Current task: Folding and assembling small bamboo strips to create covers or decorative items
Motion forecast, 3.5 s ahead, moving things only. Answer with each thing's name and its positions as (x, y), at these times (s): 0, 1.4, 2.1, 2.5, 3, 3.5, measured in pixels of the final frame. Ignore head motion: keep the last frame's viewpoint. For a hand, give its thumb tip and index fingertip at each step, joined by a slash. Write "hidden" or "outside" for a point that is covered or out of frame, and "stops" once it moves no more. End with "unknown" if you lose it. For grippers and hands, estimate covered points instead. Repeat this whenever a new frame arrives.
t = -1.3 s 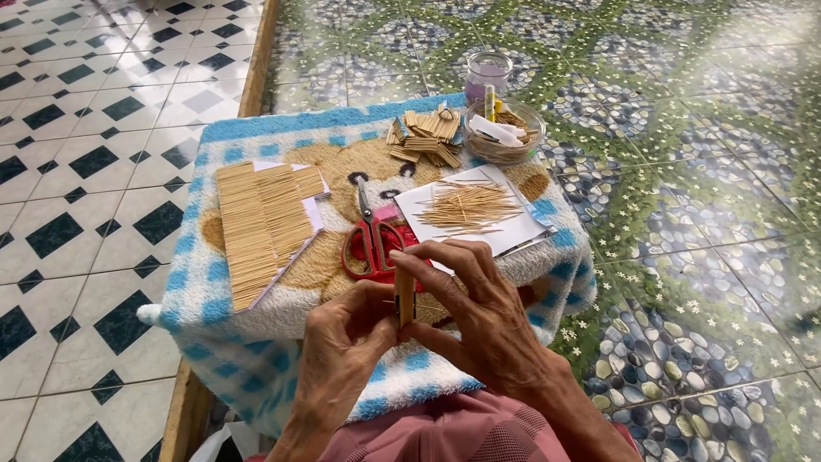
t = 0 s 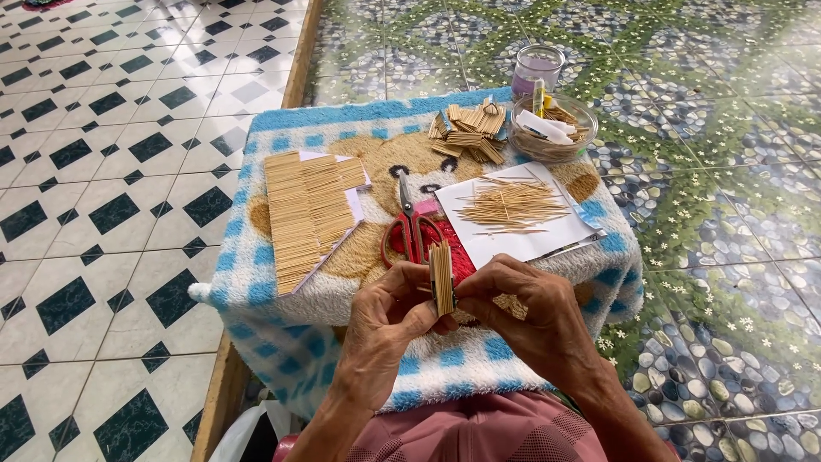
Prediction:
small bundle of bamboo strips: (441, 278) (450, 281) (427, 259) (425, 257) stops
left hand: (445, 304)/(447, 281) (451, 303)/(455, 288) (427, 278)/(433, 269) (427, 274)/(432, 265) (421, 271)/(423, 267) (423, 271)/(424, 266)
right hand: (458, 305)/(452, 295) (460, 303)/(459, 301) (449, 284)/(432, 261) (446, 277)/(429, 254) (439, 269)/(418, 251) (437, 263)/(424, 246)

